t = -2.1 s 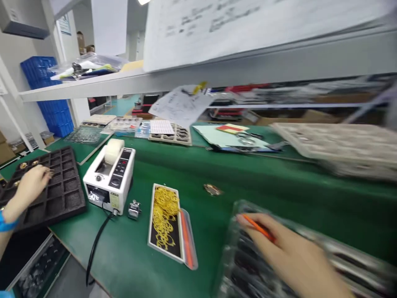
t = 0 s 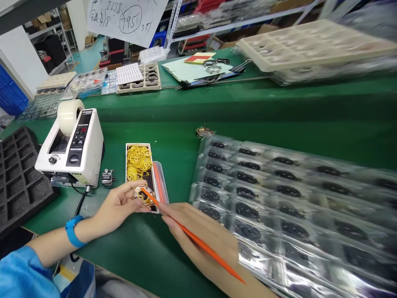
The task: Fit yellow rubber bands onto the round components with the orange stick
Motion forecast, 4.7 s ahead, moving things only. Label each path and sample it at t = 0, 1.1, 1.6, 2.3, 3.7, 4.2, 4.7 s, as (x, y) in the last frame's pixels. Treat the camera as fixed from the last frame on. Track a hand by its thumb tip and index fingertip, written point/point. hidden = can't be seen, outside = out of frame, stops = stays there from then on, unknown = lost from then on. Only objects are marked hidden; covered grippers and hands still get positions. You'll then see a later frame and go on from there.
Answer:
orange stick: (192, 236) (227, 232) (191, 237) (168, 218) (288, 250) hidden outside
round gold watch case: (145, 196) (138, 202) (142, 203) (144, 207) (128, 185) (132, 184) (139, 192)
left hand: (148, 200)/(149, 182) (152, 210)/(147, 200) (150, 211)/(148, 195) (144, 221)/(154, 196) (139, 191)/(132, 174) (142, 192)/(134, 173) (145, 202)/(145, 182)
right hand: (166, 216)/(152, 205) (192, 208)/(174, 204) (172, 217)/(159, 217) (155, 204)/(152, 208) (266, 225)/(252, 222) outside unknown

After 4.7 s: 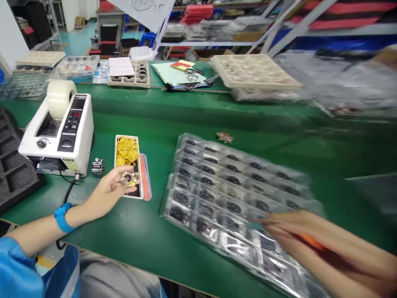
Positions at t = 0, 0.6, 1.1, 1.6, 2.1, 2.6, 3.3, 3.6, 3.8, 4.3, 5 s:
orange stick: (272, 248) (161, 177) (156, 180) (151, 180) (149, 179) (156, 200) (155, 197) (155, 198) (157, 198) (155, 197) (151, 203)
round gold watch case: (128, 179) (133, 180) (135, 183) (133, 182) (129, 183) (127, 184) (129, 187) (128, 187) (129, 188) (127, 186) (127, 190)
left hand: (134, 188)/(135, 170) (136, 189)/(141, 168) (134, 192)/(142, 171) (137, 191)/(141, 174) (136, 180)/(132, 176) (128, 185)/(127, 187) (139, 189)/(132, 180) (137, 191)/(133, 181) (136, 192)/(133, 182) (135, 190)/(133, 182) (134, 193)/(126, 190)

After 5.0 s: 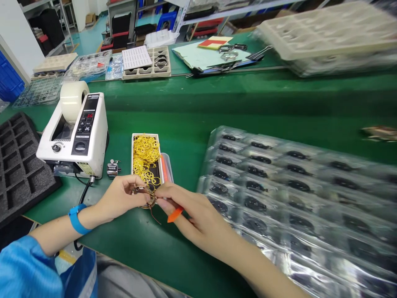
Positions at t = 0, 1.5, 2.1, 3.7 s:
orange stick: (177, 213) (175, 206) (186, 203) (173, 195)
round gold watch case: (147, 196) (150, 195) (152, 188) (154, 200)
left hand: (155, 200)/(146, 196) (143, 195)/(155, 188) (65, 175)/(67, 185) (150, 197)/(142, 208)
right hand: (160, 198)/(155, 207) (154, 187)/(162, 206) (157, 198)/(157, 202) (163, 199)/(161, 211)

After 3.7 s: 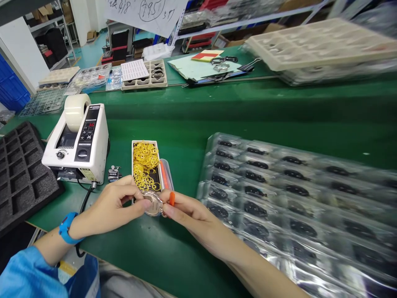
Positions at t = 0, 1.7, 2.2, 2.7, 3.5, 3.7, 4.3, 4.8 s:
orange stick: (172, 199) hidden (180, 126) (218, 192) (198, 206) (200, 221) (192, 242) (193, 231)
round gold watch case: (153, 204) hidden (155, 136) (181, 128) stops
round gold watch case: outside outside outside (27, 173) (144, 184) (144, 182) (140, 183) (146, 189)
left hand: (150, 201)/(143, 213) (56, 206)/(64, 204) outside (30, 176)/(27, 172) (146, 187)/(147, 174) (143, 185)/(144, 173) (142, 184)/(141, 168) (155, 197)/(151, 177)

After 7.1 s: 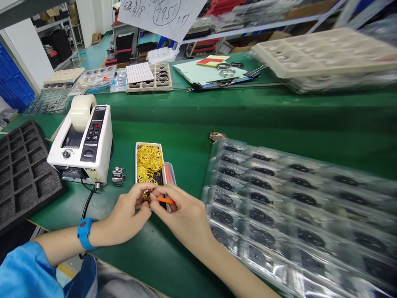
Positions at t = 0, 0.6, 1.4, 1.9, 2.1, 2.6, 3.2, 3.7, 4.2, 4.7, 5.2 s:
orange stick: (167, 201) (170, 203) (215, 261) outside outside (204, 200) (184, 194) (181, 194) (175, 195) (169, 196) (169, 194)
round gold watch case: (146, 196) (142, 185) (141, 186) (142, 185) (143, 188) (150, 191) (154, 194) (154, 195) (152, 194) (149, 193) (148, 198)
small dark disc with wires: hidden hidden hidden hidden hidden (173, 196) (155, 195) (154, 195) (153, 196) (147, 192) (148, 197)
left hand: (149, 205)/(157, 188) (146, 190)/(146, 178) (153, 192)/(142, 176) (148, 188)/(141, 173) (152, 196)/(146, 178) (156, 200)/(156, 181) (162, 205)/(163, 184) (160, 208)/(162, 185) (163, 207)/(161, 186) (159, 195)/(153, 187) (156, 197)/(153, 191)
right hand: (156, 195)/(153, 201) (156, 195)/(155, 205) (203, 238)/(181, 228) outside outside (181, 194)/(179, 204) (161, 192)/(160, 199) (160, 192)/(159, 199) (161, 192)/(159, 198) (155, 191)/(160, 195) (153, 192)/(156, 200)

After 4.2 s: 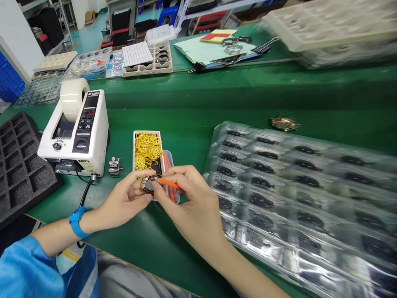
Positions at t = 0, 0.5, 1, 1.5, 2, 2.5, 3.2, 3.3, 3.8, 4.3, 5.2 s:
orange stick: (171, 184) (166, 184) (165, 183) (196, 223) (183, 199) (179, 204) (183, 209) (198, 209) (177, 218) (178, 204) (181, 198)
round gold watch case: (148, 184) (145, 183) (144, 188) (139, 180) (145, 190) (144, 191) (146, 192) (144, 192) (141, 191) (143, 187) (147, 189)
small dark disc with wires: (149, 185) (143, 182) (144, 187) (141, 179) hidden hidden (146, 191) (145, 192) (144, 188) (142, 185) (147, 187)
left hand: (159, 196)/(158, 175) (155, 185)/(149, 177) (152, 187)/(149, 181) (146, 181)/(137, 183) (157, 189)/(152, 181) (150, 192)/(155, 182) (155, 189)/(145, 185) (156, 188)/(142, 186) (156, 197)/(144, 192) (159, 188)/(147, 189) (158, 197)/(147, 189)
right hand: (157, 181)/(156, 187) (151, 181)/(156, 184) (149, 182)/(152, 189) (165, 193)/(162, 197) (155, 182)/(153, 184) (153, 189)/(150, 190) (158, 187)/(158, 186) (167, 183)/(162, 184) (153, 195)/(152, 204) (154, 190)/(160, 207) (150, 188)/(152, 199)

